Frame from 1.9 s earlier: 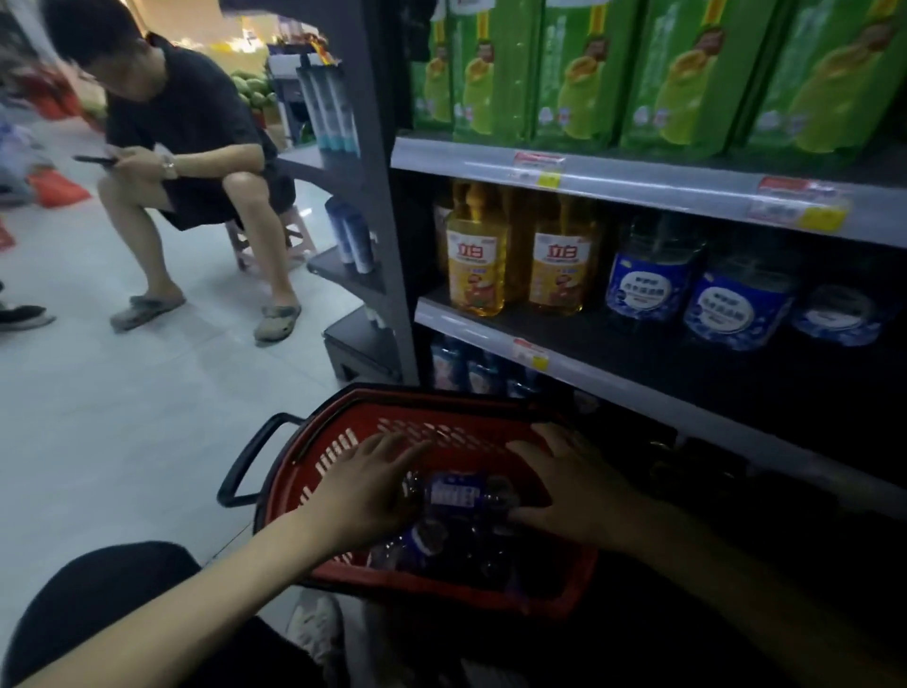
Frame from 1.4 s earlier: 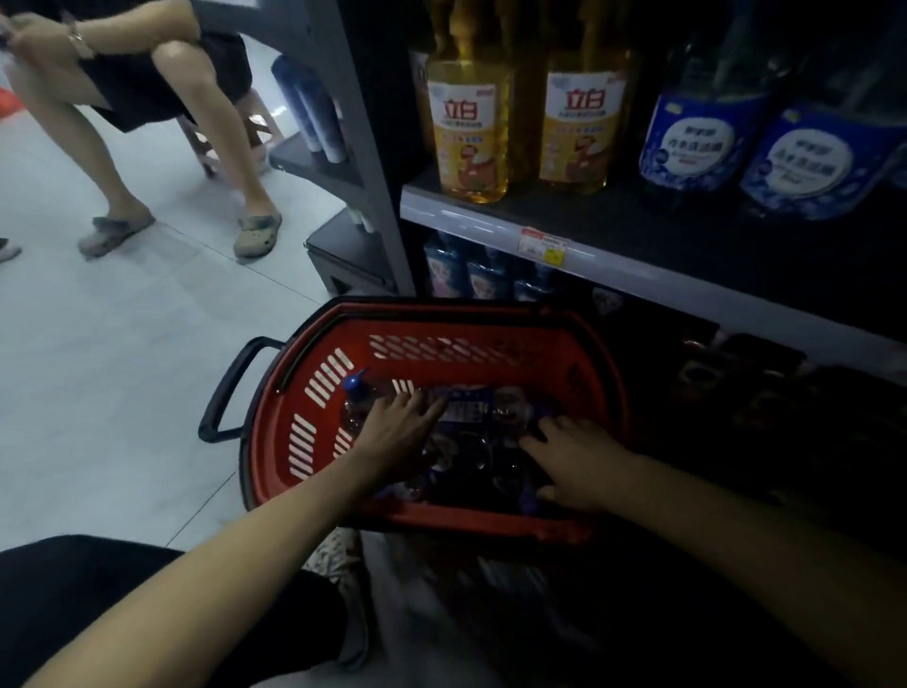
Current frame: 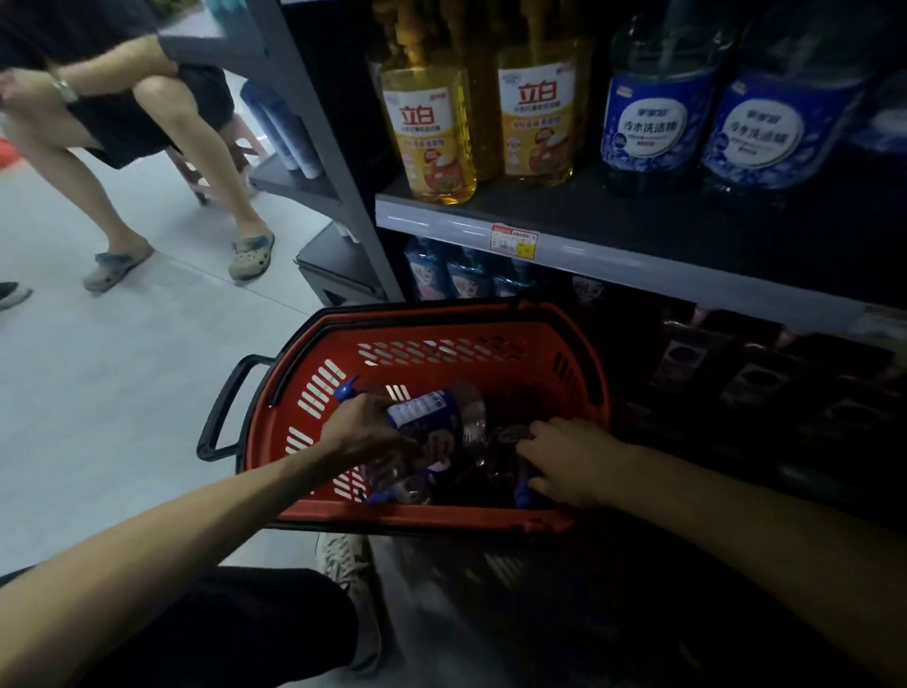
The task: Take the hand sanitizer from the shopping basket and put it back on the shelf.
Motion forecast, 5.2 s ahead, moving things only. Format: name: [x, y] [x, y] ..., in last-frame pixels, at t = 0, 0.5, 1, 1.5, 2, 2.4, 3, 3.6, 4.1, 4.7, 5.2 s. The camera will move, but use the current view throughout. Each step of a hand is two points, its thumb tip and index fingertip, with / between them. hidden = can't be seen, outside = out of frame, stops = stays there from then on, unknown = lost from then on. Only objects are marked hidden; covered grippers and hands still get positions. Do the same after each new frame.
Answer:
clear pump bottle with blue label: [429, 417] [425, 383] [485, 336] [579, 324] [735, 326] [892, 279] outside outside outside outside outside
left hand: [423, 444]/[405, 423] [404, 411]/[402, 404] [471, 367]/[470, 365] [559, 370]/[536, 305] [723, 377]/[709, 313] [858, 339]/[830, 265] outside outside/[890, 140] outside/[894, 129] outside/[881, 162] [782, 280]/[755, 209]
right hand: [529, 481]/[528, 455] [452, 414]/[456, 405] [485, 391]/[477, 348] [570, 400]/[581, 318] [724, 408]/[751, 303] [844, 353]/outside outside outside outside outside [830, 278]/[895, 190]

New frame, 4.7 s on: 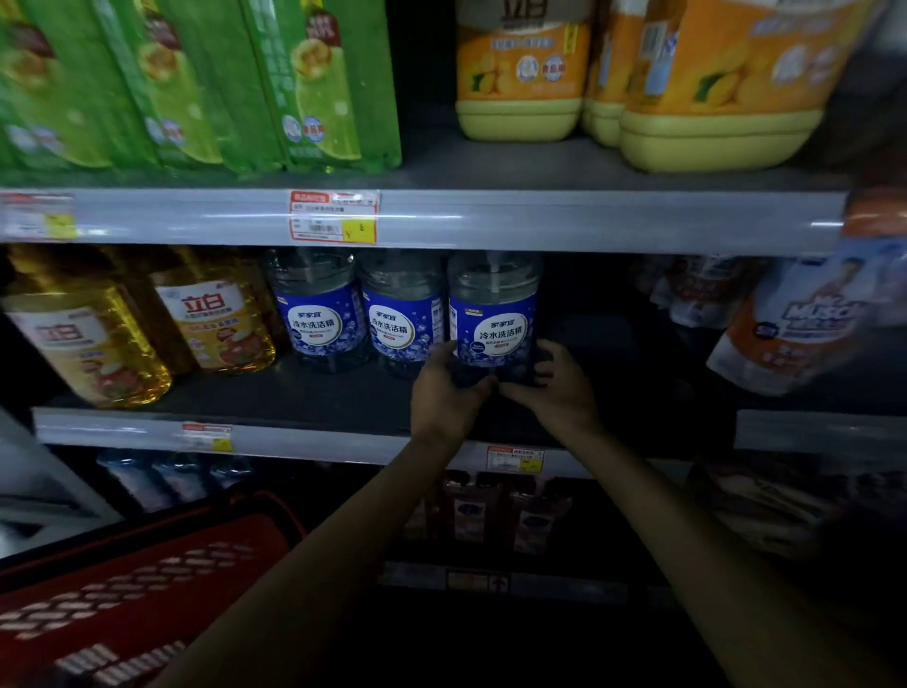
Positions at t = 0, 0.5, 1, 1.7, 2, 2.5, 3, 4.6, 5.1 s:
clear pump bottle with blue label: outside outside outside outside outside outside outside [137, 648] [193, 591]
left hand: [491, 379]/[462, 343] [381, 462]/[362, 401] outside/[57, 561] outside outside outside outside [15, 627]/[17, 561] [81, 686]/[94, 576]
right hand: [498, 386]/[536, 341] [409, 456]/[438, 379] [185, 657]/[212, 502] outside outside outside outside outside/[126, 633] unknown

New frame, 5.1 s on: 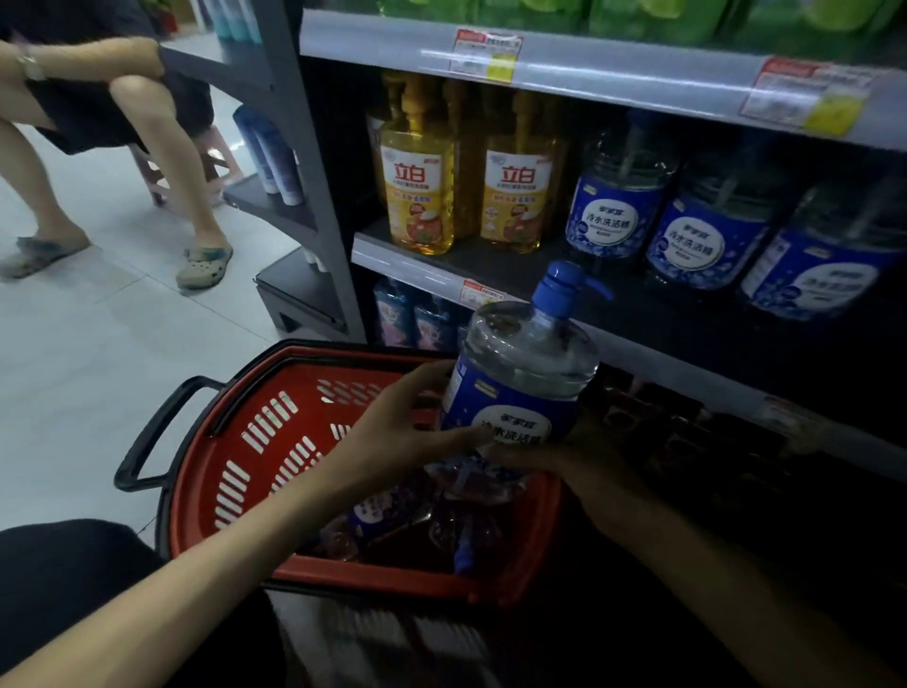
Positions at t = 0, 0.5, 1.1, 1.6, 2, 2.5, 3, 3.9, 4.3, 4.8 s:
clear pump bottle with blue label: [510, 409] [634, 423] outside outside outside outside outside outside outside outside
left hand: [493, 434]/[476, 366] [581, 441]/[569, 374] [893, 375]/outside outside outside outside outside outside outside/[904, 276] outside/[904, 351]

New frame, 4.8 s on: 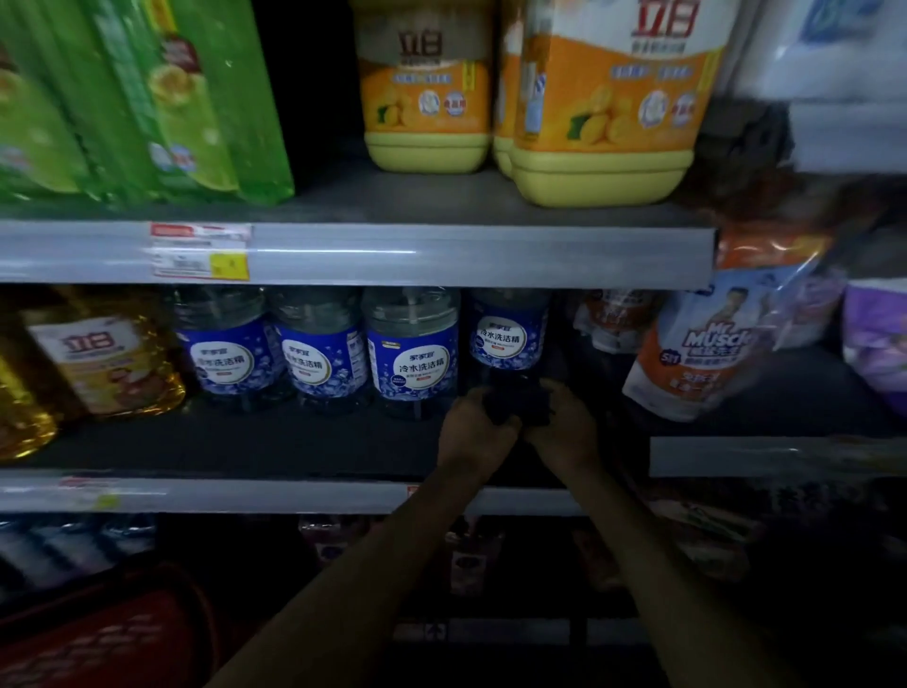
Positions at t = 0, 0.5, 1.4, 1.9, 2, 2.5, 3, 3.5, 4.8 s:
left hand: [512, 420]/[499, 397] [421, 502]/[424, 423] outside outside outside outside outside outside outside
right hand: [520, 421]/[530, 389] [451, 478]/[476, 416] outside outside outside outside outside outside/[156, 667] outside

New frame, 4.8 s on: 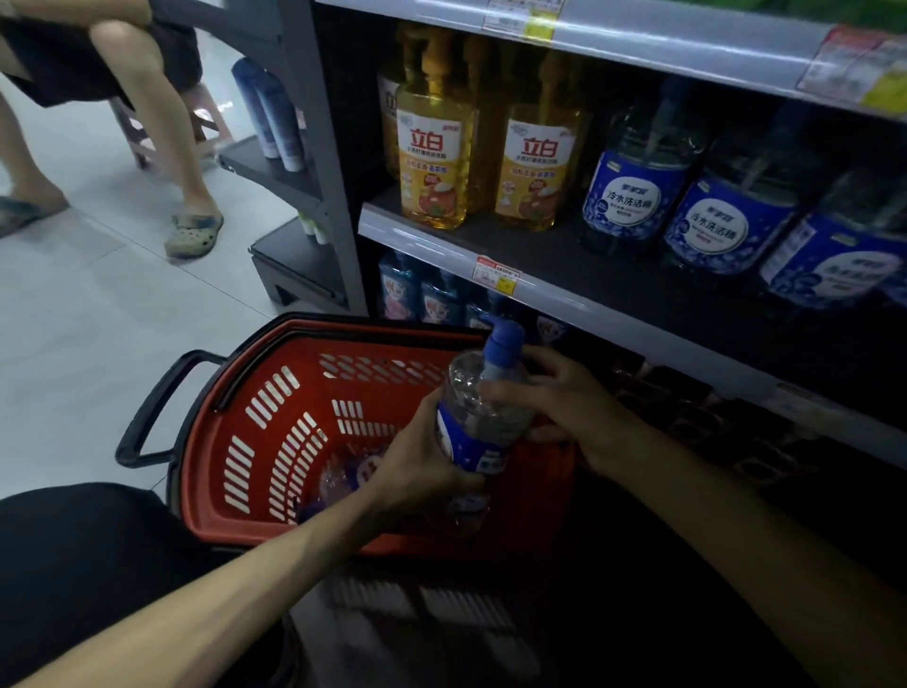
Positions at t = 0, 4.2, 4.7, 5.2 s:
clear pump bottle with blue label: [476, 433] outside outside outside
left hand: [490, 492]/[459, 390] outside outside outside

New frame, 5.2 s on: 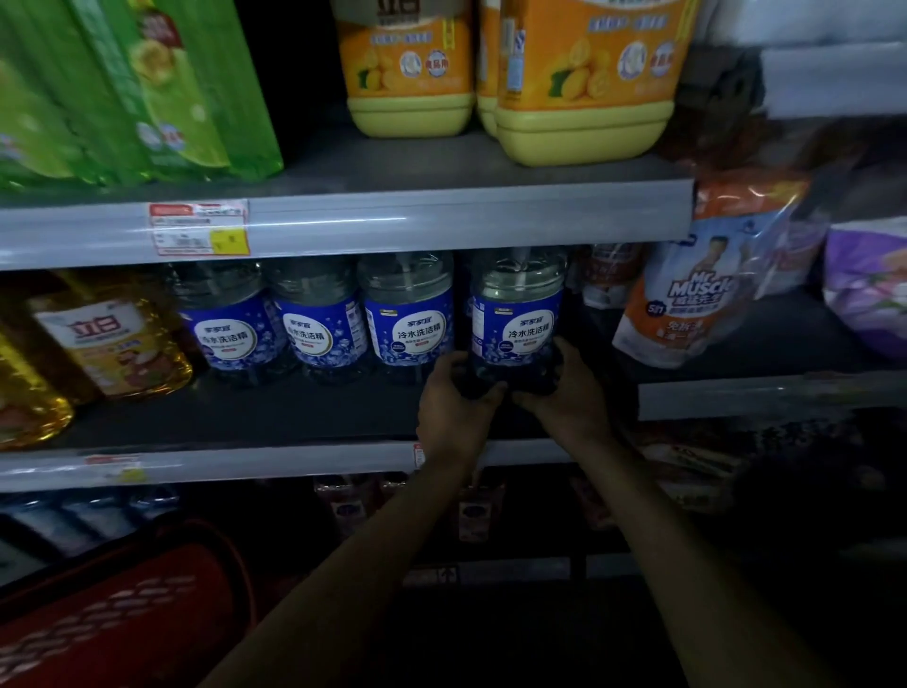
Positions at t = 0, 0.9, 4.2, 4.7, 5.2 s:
left hand: [505, 383]/[469, 357] [98, 656]/[100, 515] unknown
right hand: [509, 397]/[541, 346] [226, 577]/[251, 461] unknown

